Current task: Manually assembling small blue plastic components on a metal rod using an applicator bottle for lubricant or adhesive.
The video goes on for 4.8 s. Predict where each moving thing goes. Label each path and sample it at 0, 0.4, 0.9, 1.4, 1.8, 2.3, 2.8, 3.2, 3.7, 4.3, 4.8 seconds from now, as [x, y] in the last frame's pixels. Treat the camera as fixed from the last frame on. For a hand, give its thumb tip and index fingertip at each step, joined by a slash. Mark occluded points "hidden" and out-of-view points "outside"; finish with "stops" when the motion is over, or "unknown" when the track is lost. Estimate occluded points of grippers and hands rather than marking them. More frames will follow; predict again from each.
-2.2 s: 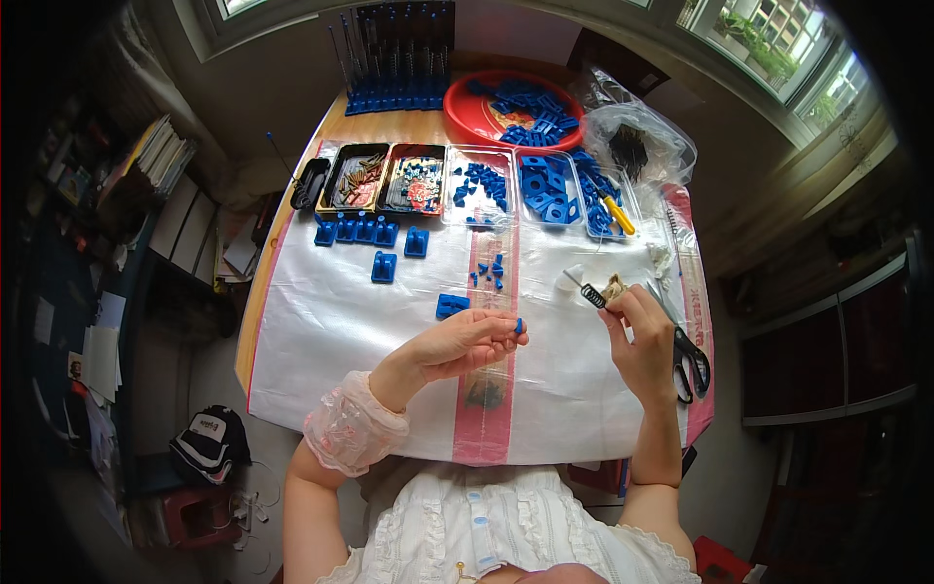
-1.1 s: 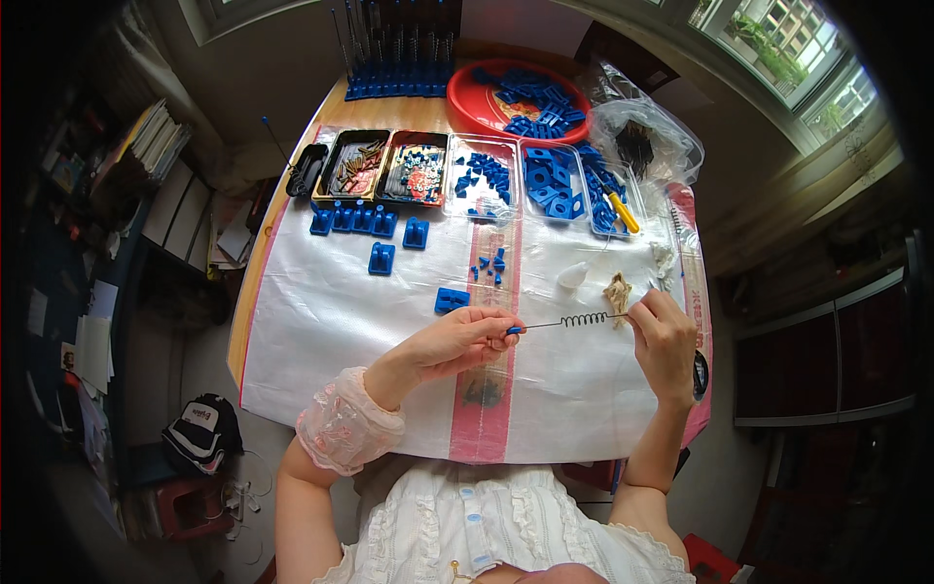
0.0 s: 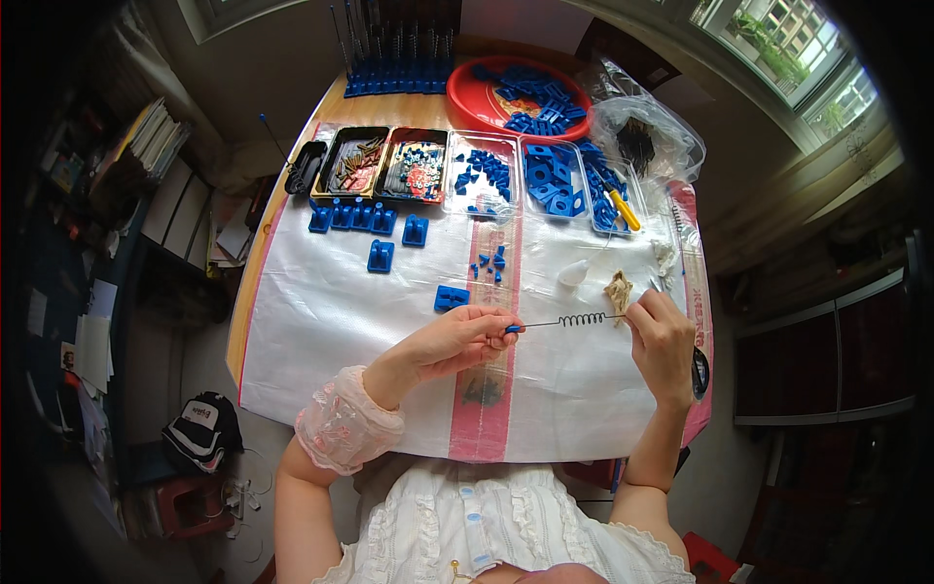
coiled metal rod with blue tip: [588, 318] [586, 320] [568, 328] [553, 330] [548, 327] stops
small white applicator bottle: [572, 274] [572, 274] [572, 274] [572, 274] [572, 274] [572, 274] [572, 274] [572, 274] [574, 273] [606, 275] [597, 292]
left hand: [510, 318]/[523, 327] [510, 317]/[520, 326] [513, 319]/[517, 326] [512, 323]/[509, 316] [504, 333]/[504, 319] [505, 337]/[505, 320] [504, 338]/[507, 316] [511, 333]/[513, 312] [420, 298]/[418, 271] [455, 309]/[459, 286] [453, 302]/[460, 294]
right hand: [636, 316]/[636, 319] [636, 318]/[636, 321] [619, 330]/[616, 332] [600, 333]/[597, 335] [594, 334]/[590, 334] [585, 335]/[588, 335] [630, 301]/[639, 294] [630, 290]/[638, 276] [569, 288]/[586, 259] [597, 278]/[602, 264] [590, 301]/[589, 280]

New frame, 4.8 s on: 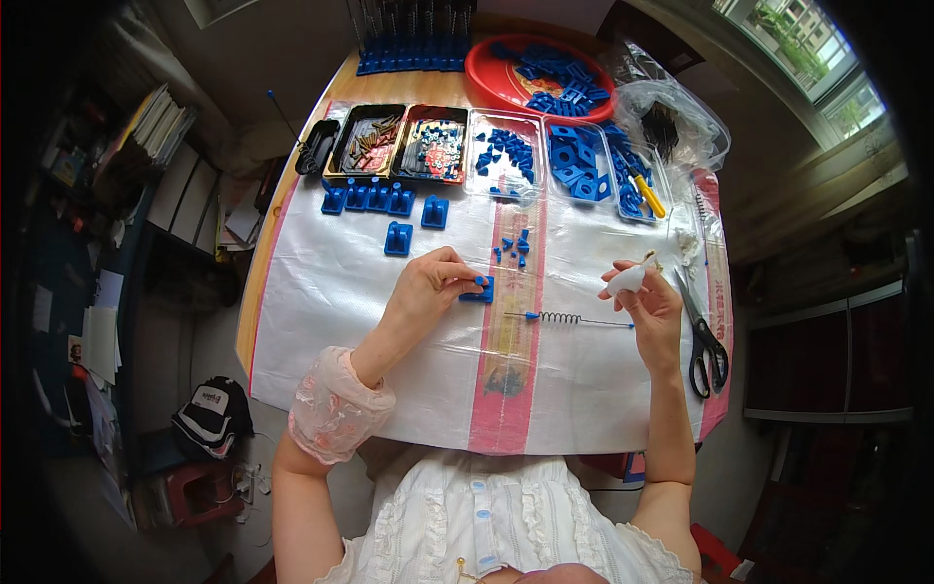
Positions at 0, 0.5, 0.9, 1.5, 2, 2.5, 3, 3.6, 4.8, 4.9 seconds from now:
small white applicator bottle: [626, 282] [616, 288] [628, 288] [612, 298] [605, 304] stops
right hand: [617, 290]/[616, 268] [609, 299]/[605, 271] [630, 288]/[632, 277] [615, 290]/[613, 293] [598, 295]/[602, 299] [596, 296]/[603, 302] [592, 302]/[602, 306] stops

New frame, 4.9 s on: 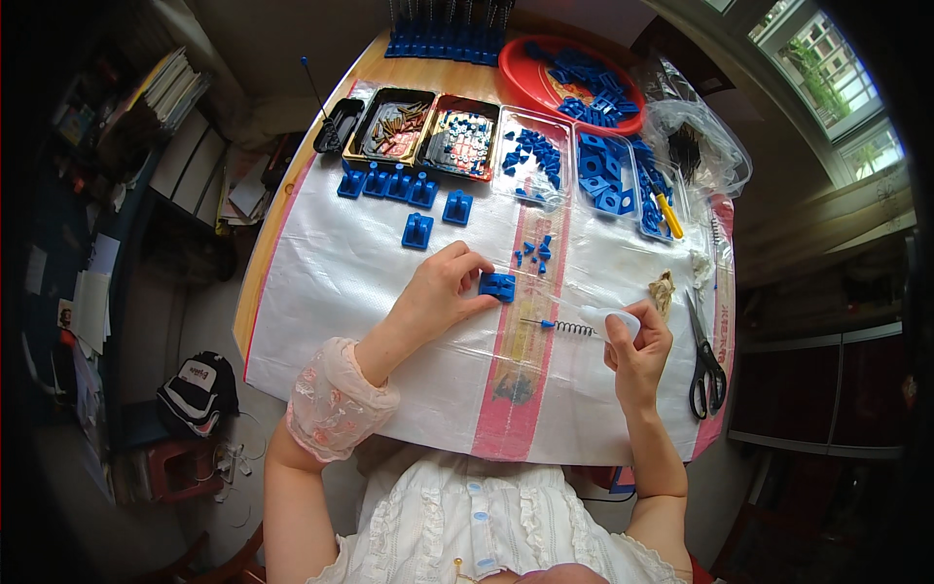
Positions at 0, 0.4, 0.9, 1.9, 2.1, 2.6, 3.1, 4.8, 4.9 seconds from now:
small white applicator bottle: [622, 324] [621, 324] [621, 323] [620, 322] [619, 323] [629, 316] [642, 287] [616, 268] [617, 269]

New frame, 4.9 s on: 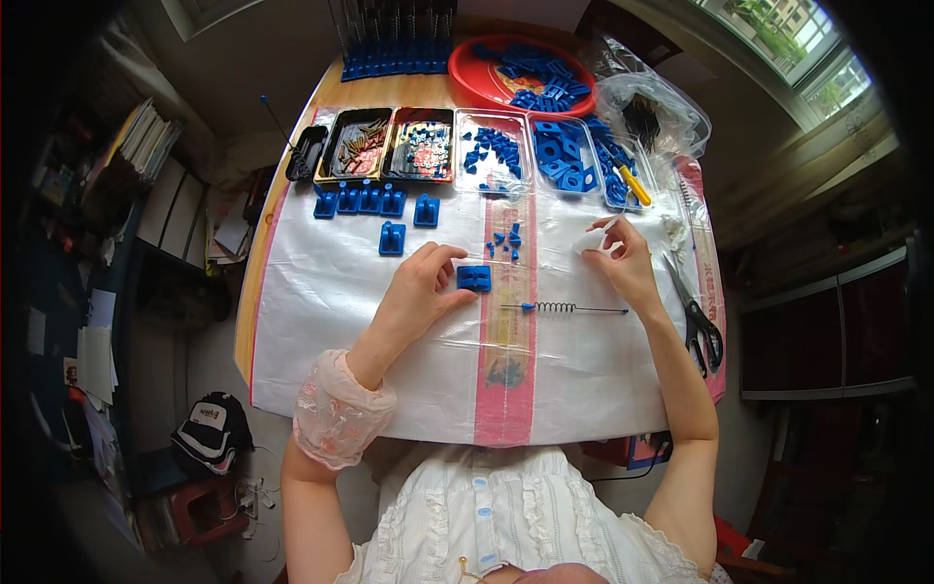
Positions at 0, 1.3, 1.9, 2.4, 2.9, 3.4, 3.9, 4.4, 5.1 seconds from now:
coiled metal rod with blue tip: [565, 308] [584, 299] [569, 265] [532, 222] [523, 226] [519, 228] [518, 228] [516, 229] [508, 239]
small blue plastic sleeve: [527, 307] [531, 313] [522, 292] [497, 253] [492, 256] [490, 258] stops
left hand: [471, 298]/[465, 259] [517, 320]/[522, 314] [509, 300]/[514, 293] [478, 284]/[465, 238] [474, 288]/[469, 261] stops
right hand: [585, 254]/[598, 235] [577, 338]/[581, 333] [525, 292]/[526, 268] [499, 251]/[500, 232] [493, 254]/[493, 236] [491, 255]/[492, 239] [491, 254]/[490, 237] [491, 254]/[490, 238] [486, 259]/[484, 243]

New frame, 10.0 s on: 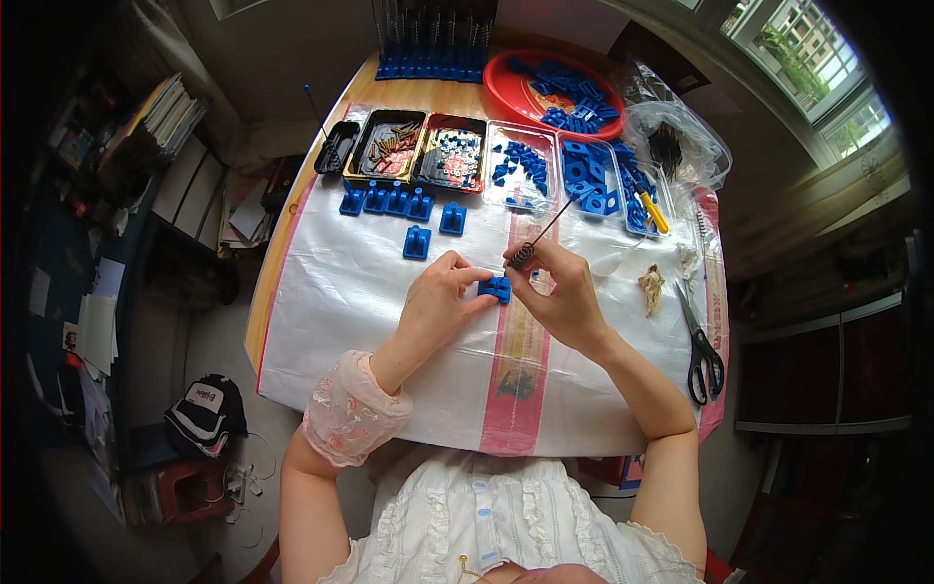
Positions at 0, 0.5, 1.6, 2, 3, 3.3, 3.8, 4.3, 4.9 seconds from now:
coiled metal rod with blue tip: [527, 250] [524, 255] [519, 253] [517, 254] [516, 257] [517, 257] [515, 258] [513, 257] [506, 257]
left hand: [494, 299]/[493, 277] [493, 299]/[492, 276] [493, 299]/[492, 276] [494, 300]/[492, 276] [492, 302]/[491, 277] [490, 302]/[490, 277] [490, 301]/[490, 277] [484, 301]/[485, 269] outside

